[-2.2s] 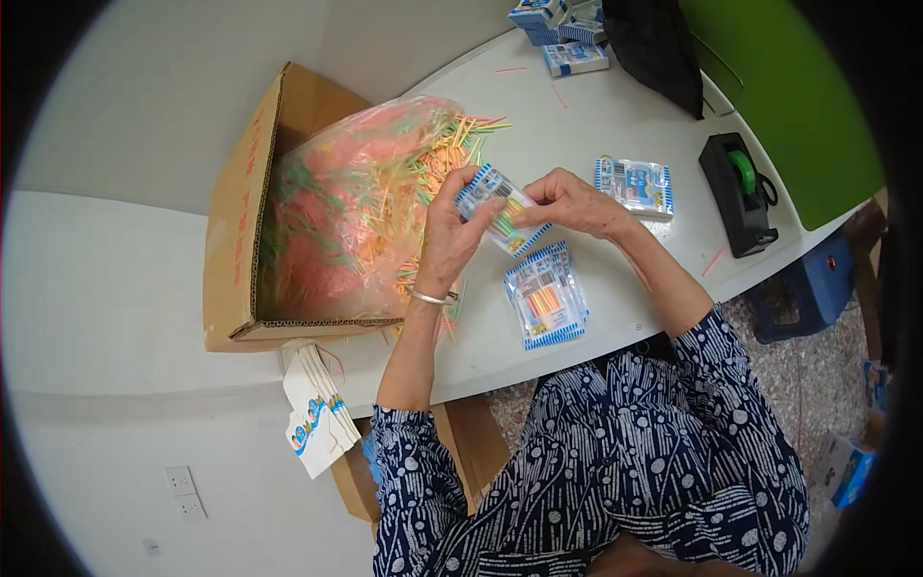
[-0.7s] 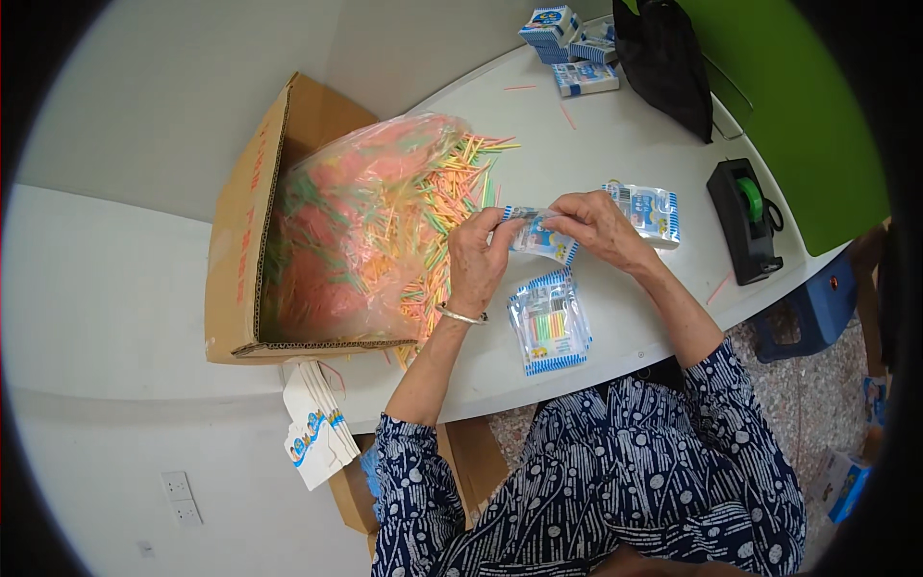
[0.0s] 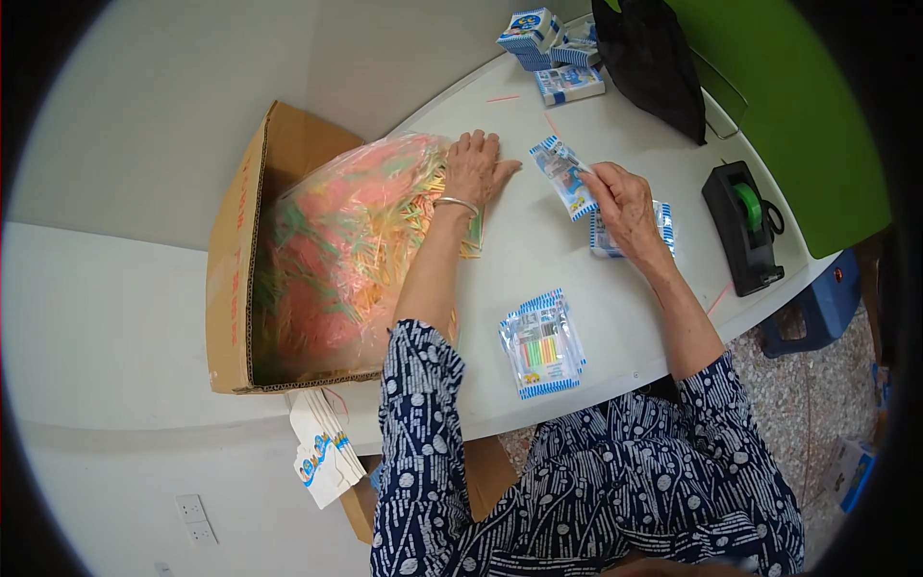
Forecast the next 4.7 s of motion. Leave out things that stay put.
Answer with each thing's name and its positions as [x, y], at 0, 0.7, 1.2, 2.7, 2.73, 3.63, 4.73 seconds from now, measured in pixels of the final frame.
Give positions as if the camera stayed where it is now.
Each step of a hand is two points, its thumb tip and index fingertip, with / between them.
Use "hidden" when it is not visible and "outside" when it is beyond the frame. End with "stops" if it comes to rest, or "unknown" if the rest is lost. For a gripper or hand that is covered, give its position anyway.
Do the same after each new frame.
blue-edged clear plastic packet: [565, 177] [558, 185] [558, 187] [432, 188] [430, 189] [483, 202] [502, 263]
bunch of colorful sticks: hidden hidden hidden [466, 246] [468, 247] [428, 221] [425, 227]
left hand: [513, 158]/[497, 144] [485, 231]/[473, 213] [471, 227]/[442, 207] [456, 229]/[474, 225] [456, 227]/[473, 223] [432, 216]/[435, 211] [421, 211]/[449, 206]
right hand: [587, 174]/[592, 178] [580, 180]/[585, 186] [579, 183]/[583, 187] [442, 187]/[435, 193] [442, 188]/[435, 194] [498, 194]/[507, 208] [517, 257]/[514, 264]

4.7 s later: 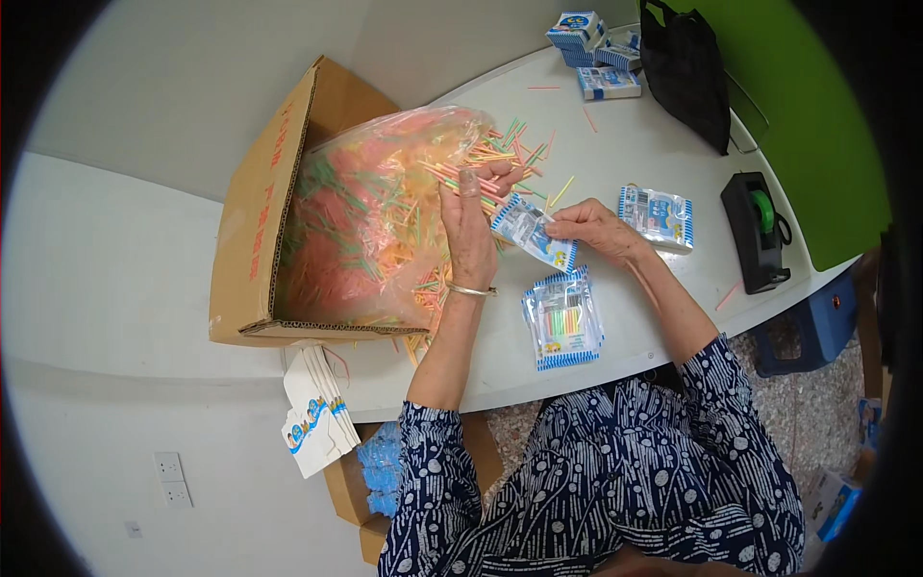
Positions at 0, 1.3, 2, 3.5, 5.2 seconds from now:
blue-edged clear plastic packet: [534, 234] [535, 229] [529, 222] [555, 304] [562, 313]
blue-edged clear plastic packet: [656, 216] [656, 216] [656, 216] [656, 216] [588, 226]
bunch of colorful sticks: [469, 186] [534, 226] [539, 227] [558, 310] [563, 314]
left hand: [468, 170]/[492, 172] [505, 207]/[507, 191] [532, 221]/[502, 176] [558, 288]/[548, 260] [570, 218]/[570, 210]
right hand: [548, 231]/[543, 239] [549, 225]/[542, 236] [540, 238]/[536, 238] [630, 204]/[634, 179] [600, 227]/[610, 224]

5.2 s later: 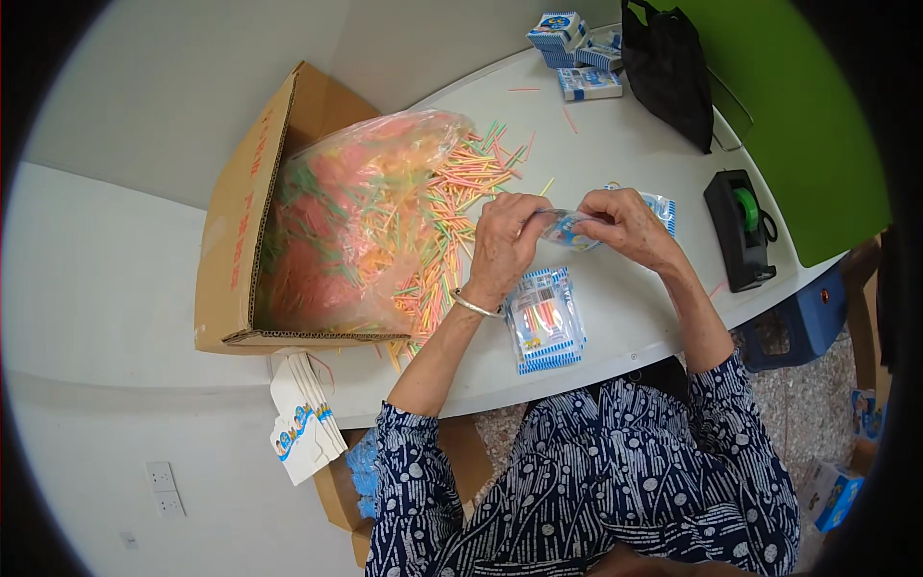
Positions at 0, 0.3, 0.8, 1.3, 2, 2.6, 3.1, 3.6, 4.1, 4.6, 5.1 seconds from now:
blue-edged clear plastic packet: [568, 228] [557, 226] [565, 188] [585, 166] [573, 172] [516, 165] [521, 167] [537, 233] [542, 236] [542, 229] [538, 226]
bunch of colorful sticks: hidden hidden hidden hidden hidden [470, 185] [464, 192] [470, 181] [501, 198] [544, 229] [545, 236]
left hand: [551, 220]/[550, 212] [533, 212]/[534, 205] [513, 182]/[505, 169] [469, 181]/[480, 153] [471, 171]/[469, 166] [484, 172]/[491, 164] [452, 171]/[472, 169] [462, 157]/[496, 155] [507, 186]/[527, 185] [540, 234]/[508, 183] [531, 217]/[522, 189]
right hand: [581, 229]/[592, 225] [570, 223]/[581, 223] [581, 200]/[587, 209] [606, 174]/[612, 184] [588, 179]/[597, 192] [515, 168]/[504, 163] [537, 172]/[531, 183] [550, 229]/[554, 244] [553, 231]/[550, 244] [555, 223]/[541, 223] [550, 231]/[540, 233]

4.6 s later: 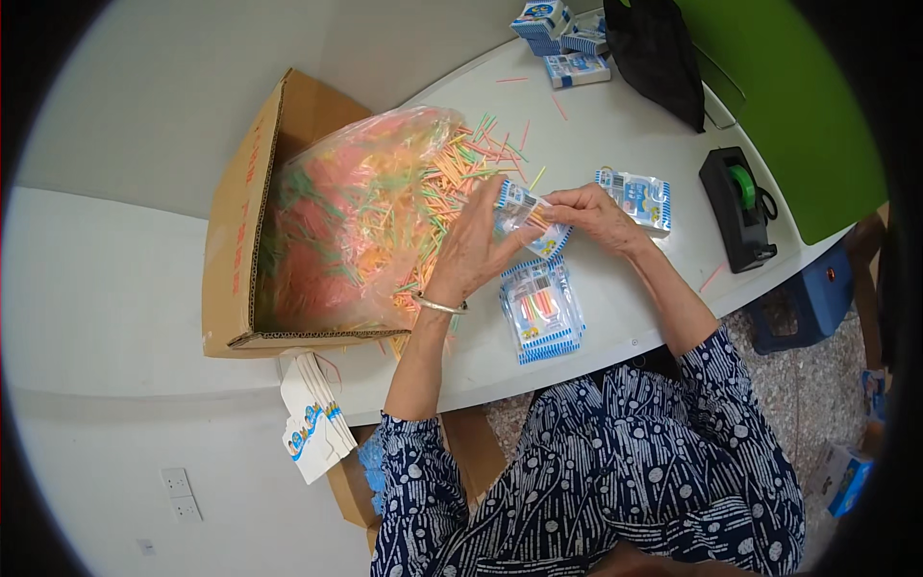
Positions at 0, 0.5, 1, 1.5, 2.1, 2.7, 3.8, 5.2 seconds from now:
blue-edged clear plastic packet: [529, 219] [525, 216] [526, 231] [536, 301] stops
blue-edged clear plastic packet: [635, 199] [635, 199] [635, 199] [635, 199] [623, 176] [567, 212] [558, 206] [522, 148]
bunch of colorful sticks: [532, 219] [532, 226] [531, 239] [535, 306] stops
left hand: [529, 224]/[495, 176] [519, 208]/[508, 180] [525, 220]/[515, 192] [525, 293]/[516, 249] [578, 217]/[555, 181] [548, 211]/[540, 212] [462, 175]/[460, 151] [434, 155]/[451, 153]
right hand: [545, 212]/[532, 213] [540, 221]/[531, 223] [537, 246]/[529, 242] [635, 189]/[639, 176] [644, 168]/[646, 157] [577, 207]/[583, 207] [579, 205]/[583, 209] [530, 160]/[517, 171]

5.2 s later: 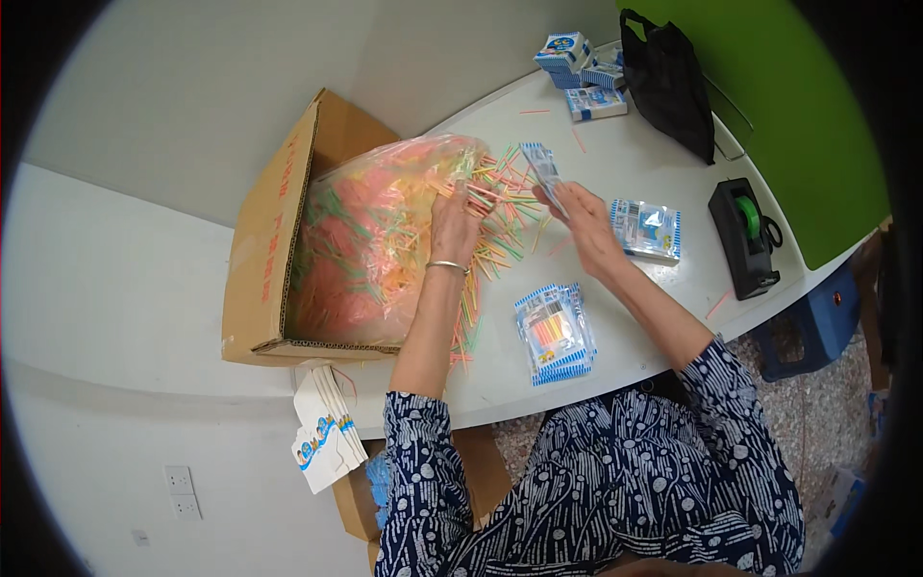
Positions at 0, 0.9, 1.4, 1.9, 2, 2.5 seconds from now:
blue-edged clear plastic packet: [545, 179] [518, 183] [531, 225] [537, 246] stops
bunch of colorful sticks: [472, 196] [477, 206] [459, 203] [475, 209] [484, 209] [539, 249]
left hand: [463, 182]/[478, 180] [475, 194]/[490, 198] [459, 193]/[461, 205] [474, 189]/[506, 193] [484, 191]/[515, 197] [505, 208]/[524, 201]
right hand: [552, 190]/[540, 200] [528, 184]/[518, 192] [543, 221]/[548, 233] [551, 238]/[556, 246] stops

